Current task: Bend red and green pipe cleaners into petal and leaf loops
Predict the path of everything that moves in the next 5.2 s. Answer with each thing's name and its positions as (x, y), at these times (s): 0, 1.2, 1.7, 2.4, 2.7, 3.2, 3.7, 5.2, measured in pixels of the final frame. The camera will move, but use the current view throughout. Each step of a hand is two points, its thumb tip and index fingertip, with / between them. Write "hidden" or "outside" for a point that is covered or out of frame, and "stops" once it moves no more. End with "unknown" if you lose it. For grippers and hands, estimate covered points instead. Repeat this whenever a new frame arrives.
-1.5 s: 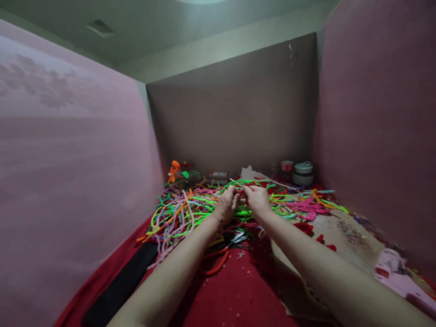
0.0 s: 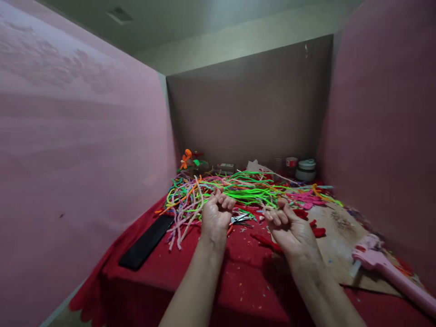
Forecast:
red pipe cleaner: (249, 205) (252, 202) (252, 203) (247, 195) (245, 196) (239, 193) (240, 194) (237, 197)
left hand: (221, 190)/(219, 191) (238, 199)/(238, 199) (246, 201)/(247, 202) (252, 197)/(253, 202) (252, 202)/(253, 206) (246, 196)/(246, 198) (244, 195)/(244, 198) (244, 196)/(239, 199)
right hand: (282, 203)/(282, 202) (270, 200)/(272, 196) (255, 202)/(256, 202) (247, 211)/(244, 216) (245, 216)/(243, 217) (248, 209)/(251, 210) (247, 214)/(249, 208) (247, 210)/(249, 220)

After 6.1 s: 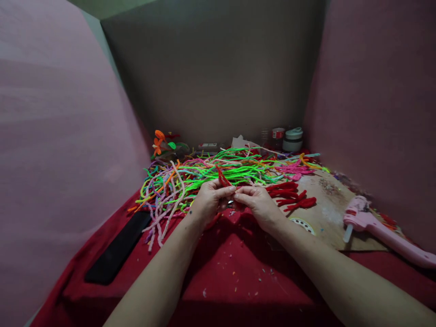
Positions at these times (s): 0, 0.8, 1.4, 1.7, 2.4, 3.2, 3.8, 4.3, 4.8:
red pipe cleaner: (225, 183) (239, 187) (234, 191) (234, 187) (236, 197) (235, 193) (235, 195) (236, 190) (236, 191)
left hand: (237, 188)/(234, 192) (235, 197)/(236, 201) (234, 191)/(234, 185) (237, 193)/(230, 200) (238, 195)/(231, 201) (237, 197)/(234, 201) (236, 202)/(236, 197) (239, 202)/(237, 208) (236, 195)/(230, 197)
right hand: (234, 196)/(236, 206) (238, 200)/(240, 207) (238, 191)/(237, 197) (238, 195)/(238, 203) (237, 193)/(230, 196) (236, 197)/(240, 202) (235, 199)/(237, 204) (242, 190)/(244, 195) (238, 199)/(240, 199)

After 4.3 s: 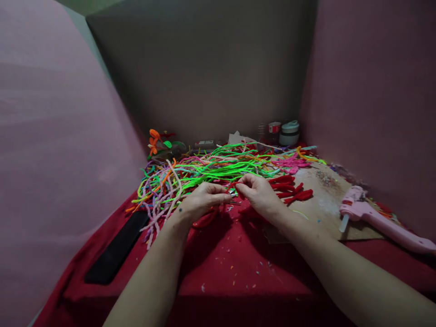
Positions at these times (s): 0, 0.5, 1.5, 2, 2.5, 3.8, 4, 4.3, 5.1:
left hand: (234, 198)/(233, 203) (231, 191)/(226, 193) (243, 197)/(238, 204) (242, 198)/(229, 202) (241, 195)/(233, 199) (246, 198)/(241, 197) (243, 192)/(240, 192) (239, 190)/(236, 192) (233, 185)/(229, 188)
right hand: (238, 185)/(240, 190) (234, 194)/(236, 195) (238, 195)/(243, 195) (234, 192)/(241, 194) (237, 195)/(243, 195) (238, 180)/(244, 185) (239, 179)/(246, 184) (240, 187)/(238, 182) (241, 181)/(244, 182)

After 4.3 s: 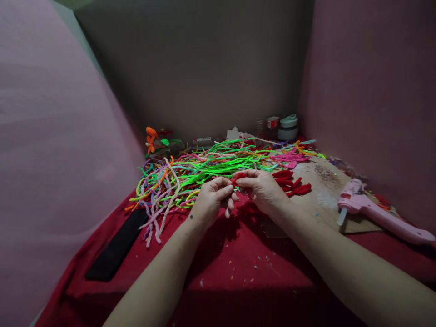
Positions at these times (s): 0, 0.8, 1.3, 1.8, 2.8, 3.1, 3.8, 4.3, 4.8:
right hand: (237, 182)/(235, 178) (238, 177)/(241, 177) (235, 175)/(237, 179) (238, 179)/(240, 183) (235, 179)/(234, 185) (234, 179)/(236, 188) (236, 175)/(236, 181) (238, 172)/(240, 175) (239, 170)/(241, 173)

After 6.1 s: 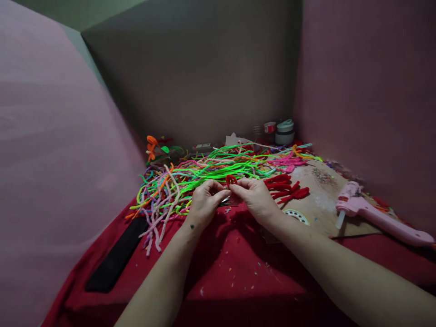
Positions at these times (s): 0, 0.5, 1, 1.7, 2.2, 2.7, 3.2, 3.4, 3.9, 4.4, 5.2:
red pipe cleaner: (230, 182) (226, 187) (227, 188) (228, 192) (229, 194) (228, 187) (228, 186) (229, 188) (229, 187) (228, 189) (224, 193)
right hand: (229, 186)/(231, 194) (226, 192)/(229, 205) (231, 194)/(230, 193) (228, 194)/(230, 199) (233, 198)/(232, 196) (231, 188)/(231, 190) (232, 188)/(233, 199) (233, 189)/(234, 201) (233, 192)/(236, 203) (231, 193)/(230, 203) (225, 200)/(231, 208)

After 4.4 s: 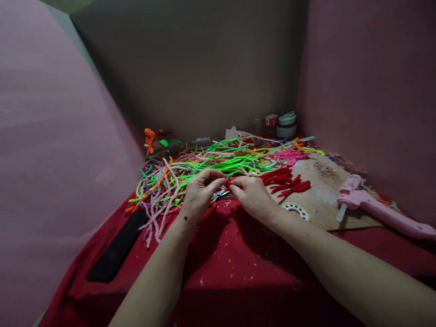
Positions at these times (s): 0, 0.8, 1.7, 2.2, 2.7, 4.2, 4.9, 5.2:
left hand: (226, 181)/(225, 181) (224, 182)/(218, 184) (231, 184)/(225, 191) (228, 184)/(225, 190) (226, 192)/(225, 196) (228, 185)/(227, 184) (228, 180)/(229, 183) (230, 185)/(228, 190)
right hand: (231, 186)/(229, 196) (225, 193)/(230, 201) (231, 192)/(230, 200) (227, 188)/(228, 187) (227, 192)/(231, 188) (223, 189)/(231, 195) (224, 192)/(234, 200) (228, 185)/(235, 194)

